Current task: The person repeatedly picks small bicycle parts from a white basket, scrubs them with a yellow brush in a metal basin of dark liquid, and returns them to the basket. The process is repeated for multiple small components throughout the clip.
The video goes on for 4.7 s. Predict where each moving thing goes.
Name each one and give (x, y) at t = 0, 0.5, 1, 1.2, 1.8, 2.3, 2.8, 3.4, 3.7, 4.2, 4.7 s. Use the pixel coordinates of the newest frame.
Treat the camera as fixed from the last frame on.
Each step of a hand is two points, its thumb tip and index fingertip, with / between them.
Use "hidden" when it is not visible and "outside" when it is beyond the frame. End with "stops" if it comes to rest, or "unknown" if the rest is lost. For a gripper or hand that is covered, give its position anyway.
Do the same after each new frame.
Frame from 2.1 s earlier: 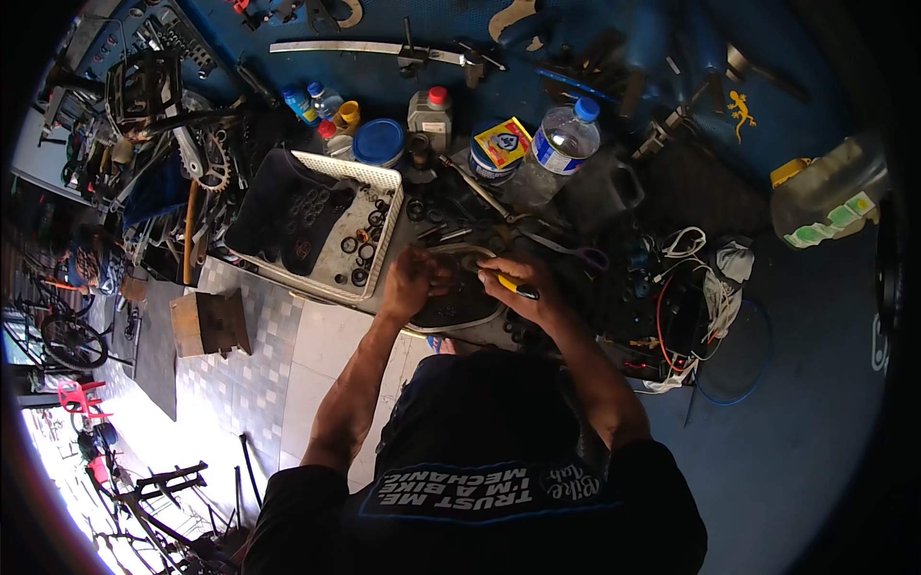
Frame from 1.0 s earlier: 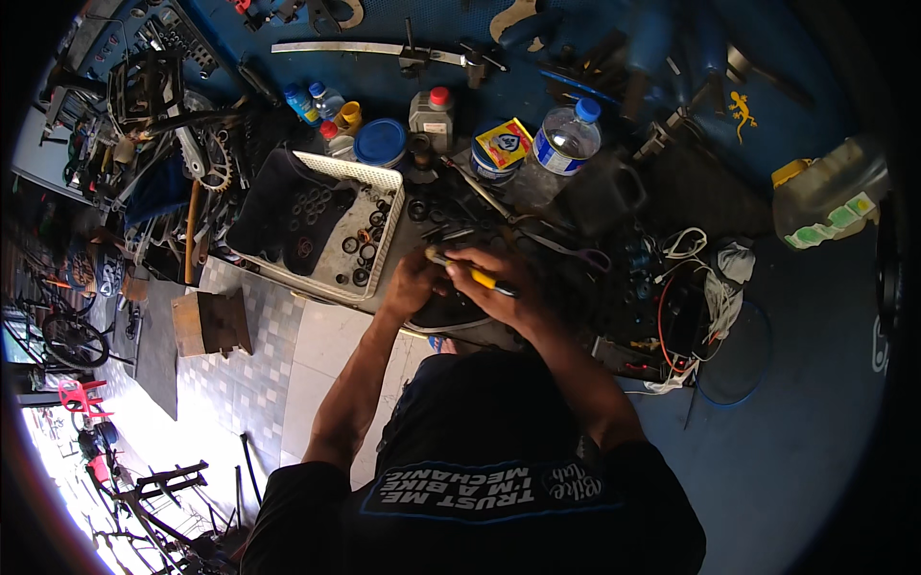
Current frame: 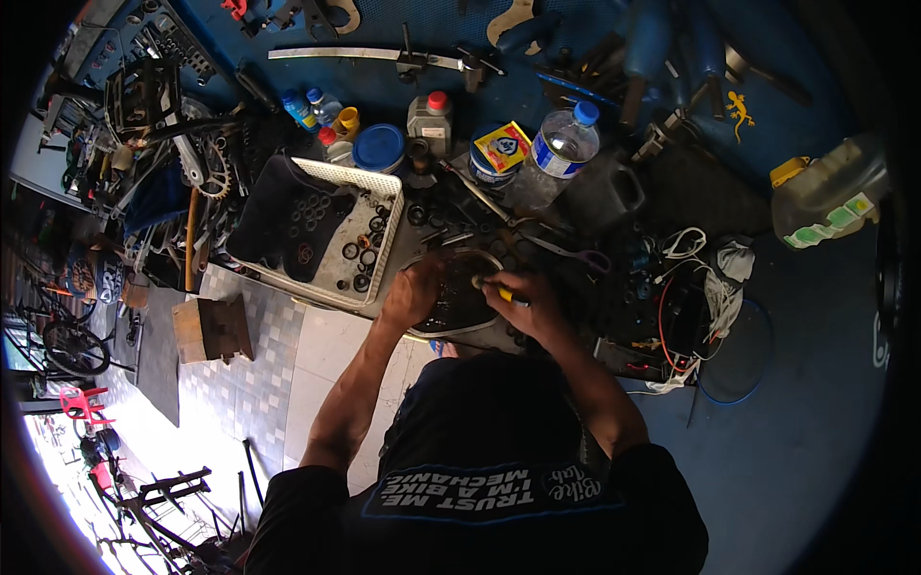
yellow-handled brush: (499, 292) (495, 312) (498, 291) (492, 288) (494, 272) (499, 274) (499, 292) (495, 262) (501, 266) (501, 299) (490, 291)
small metal bearing ring: (440, 266) (443, 294) (444, 276) (442, 273) (446, 273) (441, 264) (429, 258) (436, 263) (440, 263) (436, 287) (431, 273)
left hand: (437, 265)/(445, 253) (438, 284)/(444, 270) (430, 277)/(433, 248) (426, 276)/(429, 256) (433, 275)/(443, 265) (427, 259)/(435, 247) (430, 253)/(433, 257) (426, 263)/(436, 254) (430, 262)/(434, 247) (437, 279)/(443, 265) (423, 275)/(426, 262)
right hand: (482, 292)/(487, 280) (486, 311)/(484, 295) (472, 293)/(473, 284) (466, 287)/(466, 275) (469, 271)/(472, 266) (471, 269)/(476, 271) (481, 291)/(485, 285) (467, 259)/(472, 254) (476, 263)/(482, 261) (486, 298)/(491, 290) (467, 289)/(466, 277)

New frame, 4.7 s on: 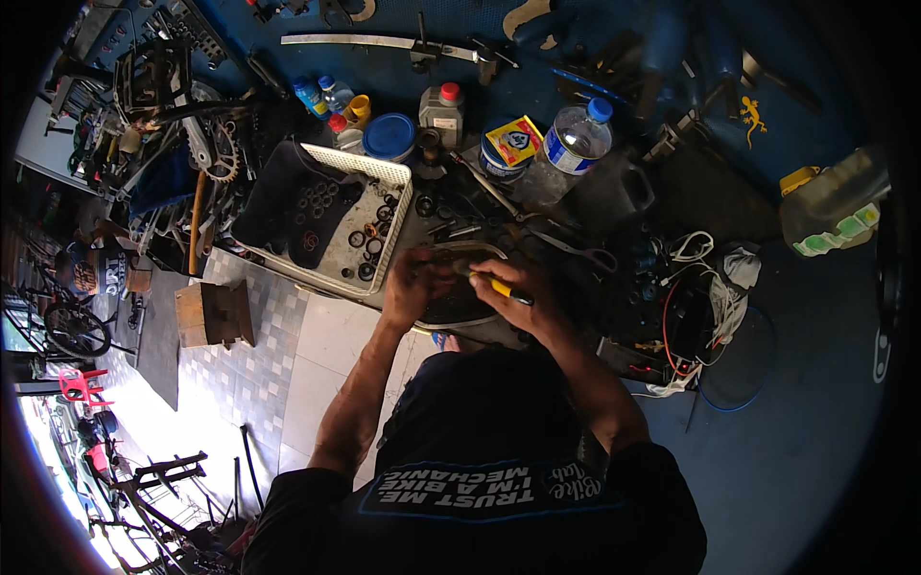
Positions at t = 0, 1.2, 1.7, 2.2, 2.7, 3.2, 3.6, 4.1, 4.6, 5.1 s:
yellow-handled brush: (497, 285) (490, 267) (504, 263) (490, 291) (558, 284) (554, 283) (554, 285) (507, 323) (514, 304) (494, 261)
small metal bearing ring: (437, 264) (442, 258) (452, 254) (444, 249) (479, 247) (325, 198) hidden hidden hidden hidden
small metal bicycle part: hidden hidden hidden hidden hidden hidden hidden (523, 223) (488, 224) (448, 245)
left hand: (430, 266)/(433, 254) (436, 261)/(444, 251) (438, 256)/(446, 246) (437, 242)/(444, 235) (476, 274)/(479, 250) (334, 208)/(333, 204) (335, 183)/(335, 183) (518, 249)/(526, 239) (488, 224)/(494, 221) (450, 247)/(457, 241)
right hand: (473, 282)/(473, 270) (466, 261)/(469, 252) (477, 255)/(482, 251) (465, 287)/(465, 272) (534, 276)/(535, 265) (534, 276)/(535, 266) (532, 278)/(535, 266) (493, 324)/(492, 304) (497, 307)/(499, 288) (472, 256)/(475, 247)

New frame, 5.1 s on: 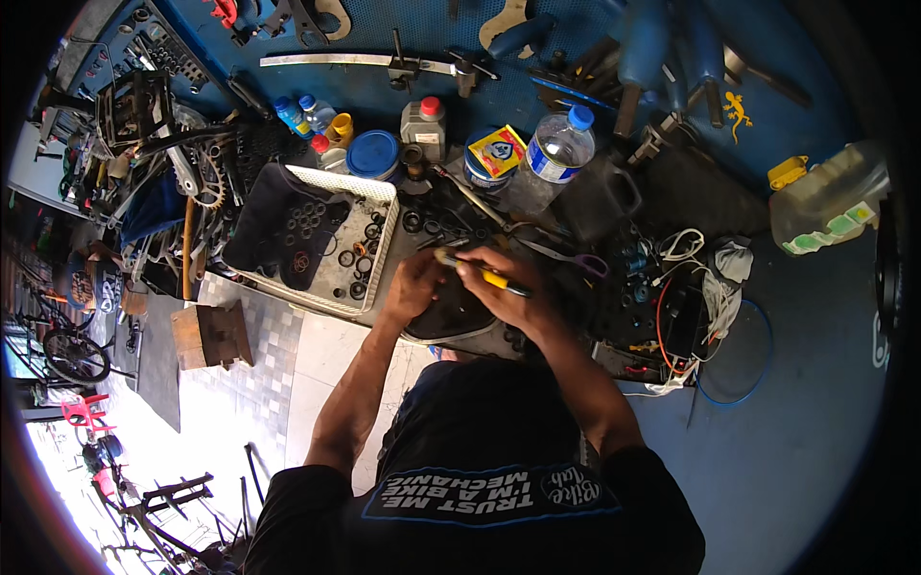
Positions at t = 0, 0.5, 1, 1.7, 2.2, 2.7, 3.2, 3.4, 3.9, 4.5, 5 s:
yellow-handled brush: (485, 275) (500, 270) (489, 300) (511, 285) (508, 263) (493, 296) (494, 266) (500, 265) (506, 266) (499, 275) (489, 287)
small metal bicycle part: (439, 259) (445, 256) (449, 266) (447, 276) (436, 272) (421, 264) (427, 265) (429, 262) (428, 263) (426, 271) (436, 268)
left hand: (441, 261)/(448, 254) (439, 258)/(450, 251) (444, 263)/(454, 258) (440, 273)/(452, 272) (447, 267)/(446, 266) (427, 271)/(422, 268) (429, 276)/(424, 273) (430, 272)/(425, 268) (429, 270)/(421, 266) (423, 272)/(418, 267) (445, 275)/(444, 266)
right hand: (463, 271)/(466, 262) (473, 262)/(479, 259) (471, 297)/(472, 282) (488, 289)/(487, 274) (473, 257)/(477, 262) (479, 296)/(485, 284) (470, 259)/(472, 262) (475, 256)/(477, 264) (480, 253)/(477, 264) (468, 270)/(469, 264) (468, 279)/(474, 272)

